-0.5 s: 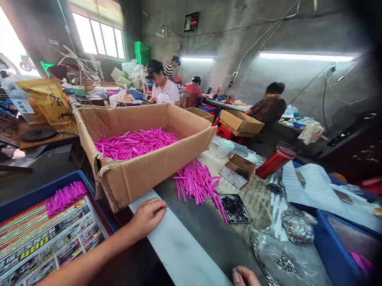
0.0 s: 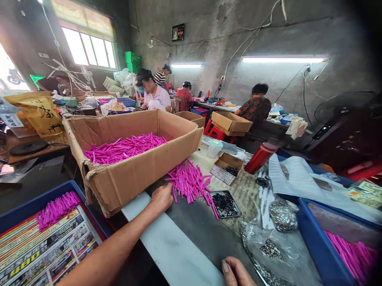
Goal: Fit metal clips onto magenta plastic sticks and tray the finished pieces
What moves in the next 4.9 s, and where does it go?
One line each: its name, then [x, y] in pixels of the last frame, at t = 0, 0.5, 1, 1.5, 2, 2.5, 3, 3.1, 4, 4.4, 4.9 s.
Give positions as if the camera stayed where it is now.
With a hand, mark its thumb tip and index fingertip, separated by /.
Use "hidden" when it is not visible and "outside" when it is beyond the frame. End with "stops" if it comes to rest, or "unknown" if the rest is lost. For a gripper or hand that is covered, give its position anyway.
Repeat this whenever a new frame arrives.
magenta plastic stick: hidden [182, 209] [226, 273] [219, 221] [213, 215] [212, 214] [212, 215] [211, 215] [211, 213] stops
small black plastic insert: hidden hidden hidden hidden hidden hidden hidden hidden [225, 203] [221, 206] [214, 213]
left hand: [168, 196]/[172, 190] [170, 217]/[179, 207] [212, 274]/[226, 270] [216, 226]/[220, 232] [210, 218]/[213, 225] [209, 217]/[213, 224] [209, 217]/[213, 224] [209, 217]/[213, 223] [209, 216]/[212, 221] [212, 214]/[212, 217] [216, 215]/[215, 218]

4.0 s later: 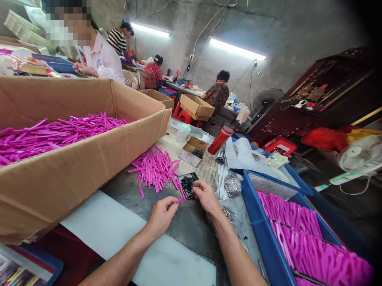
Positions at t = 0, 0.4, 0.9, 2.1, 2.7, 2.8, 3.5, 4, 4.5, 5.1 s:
magenta plastic stick: [179, 200] [178, 198] [178, 199] [184, 204] [182, 206] [182, 206] [183, 208] stops
small black plastic insert: [192, 188] [188, 193] [182, 202] [189, 204] [188, 205] [188, 205] [188, 207] hidden hidden hidden
left hand: [177, 205]/[180, 208] [180, 202]/[180, 205] [184, 204]/[182, 207] [183, 206]/[188, 207] [182, 209]/[185, 211] [182, 210]/[185, 212] [184, 209]/[187, 216] stops
right hand: [193, 188]/[192, 186] [190, 193]/[190, 190] [183, 201]/[182, 199] [192, 205]/[191, 210] [192, 207]/[189, 212] [192, 208]/[189, 212] [191, 207]/[189, 212] [191, 207]/[189, 210] [191, 207]/[190, 213] [193, 205]/[191, 211]

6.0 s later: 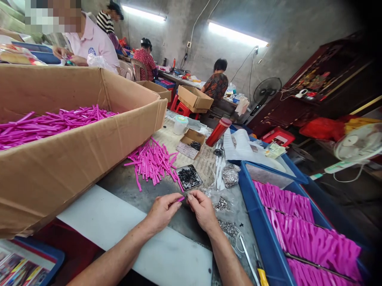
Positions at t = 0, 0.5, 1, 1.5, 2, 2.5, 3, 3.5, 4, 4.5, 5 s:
left hand: [180, 203]/[185, 200] [181, 203]/[187, 204] [181, 203]/[186, 206] [181, 203]/[187, 205] [180, 204]/[187, 202] [181, 205]/[187, 204] [182, 206]/[187, 206] [182, 207]/[188, 210] [182, 207]/[187, 211] [182, 206]/[188, 206] [182, 206]/[187, 202]
right hand: [189, 195]/[188, 200] [187, 196]/[187, 202] [187, 196]/[188, 203] [186, 197]/[187, 204] [192, 195]/[191, 202] [192, 199]/[190, 201] [189, 200]/[188, 205] [190, 200]/[190, 206] [190, 200]/[189, 206] [206, 197]/[203, 199] [224, 198]/[219, 201]

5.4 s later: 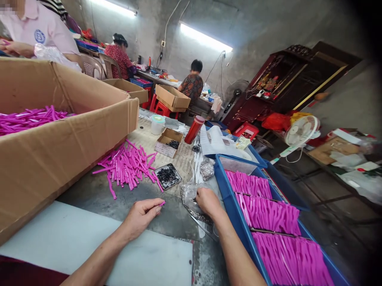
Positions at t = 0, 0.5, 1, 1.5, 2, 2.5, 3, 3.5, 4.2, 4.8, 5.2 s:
magenta plastic stick: [162, 205] [161, 204] [162, 205] [162, 204] [162, 204] [164, 207] [175, 214] [182, 221] stops
left hand: [160, 208]/[165, 203] [160, 208]/[165, 203] [160, 208]/[166, 203] [160, 209]/[165, 204] [160, 210]/[167, 202] [164, 213]/[169, 203] [173, 224]/[180, 212] [181, 229]/[191, 221] [179, 230]/[189, 219] stops
right hand: [199, 195]/[196, 198] [200, 194]/[197, 198] [179, 217]/[177, 221] [182, 215]/[178, 218] [179, 216]/[176, 219] [180, 215]/[177, 219] [182, 218]/[183, 220] [186, 220]/[185, 222] [187, 219]/[182, 223] [182, 220]/[180, 222] [183, 220]/[179, 224]

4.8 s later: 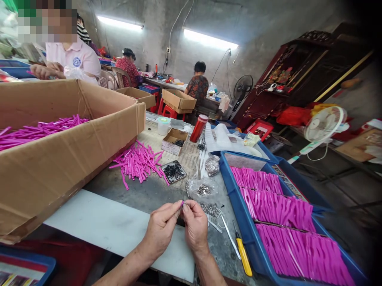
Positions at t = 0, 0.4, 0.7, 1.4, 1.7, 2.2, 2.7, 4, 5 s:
magenta plastic stick: [182, 205] [182, 205] [182, 205] [182, 205] [182, 205] [182, 204] [179, 200] [169, 191] [169, 192]
left hand: [179, 211]/[187, 203] [179, 212]/[187, 202] [179, 212]/[187, 202] [179, 212]/[187, 203] [180, 212]/[188, 204] [179, 212]/[187, 203] [175, 207]/[182, 199] [167, 197]/[172, 191] [166, 198]/[172, 191]
right hand: [184, 205]/[182, 207] [185, 206]/[182, 209] [183, 206]/[181, 208] [186, 205]/[181, 208] [185, 205]/[182, 210] [183, 205]/[181, 210] [185, 203]/[183, 205] [200, 191]/[199, 192] [191, 201]/[189, 207]

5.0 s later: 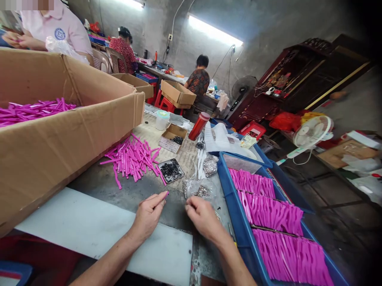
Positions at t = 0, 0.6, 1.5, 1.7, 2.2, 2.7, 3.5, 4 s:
magenta plastic stick: [167, 194] [167, 194] [166, 195] [168, 196] [178, 203] [183, 206] stops
left hand: [163, 201]/[170, 193] [163, 200]/[170, 193] [164, 201]/[170, 193] [165, 203]/[171, 194] [175, 211]/[182, 201] [180, 215]/[189, 206] stops
right hand: [190, 205]/[188, 211] [186, 210]/[183, 216] [183, 209]/[180, 212] [180, 207]/[178, 211] [184, 206]/[184, 209] [186, 208]/[185, 211] [186, 208]/[182, 208] [185, 209]/[181, 208]

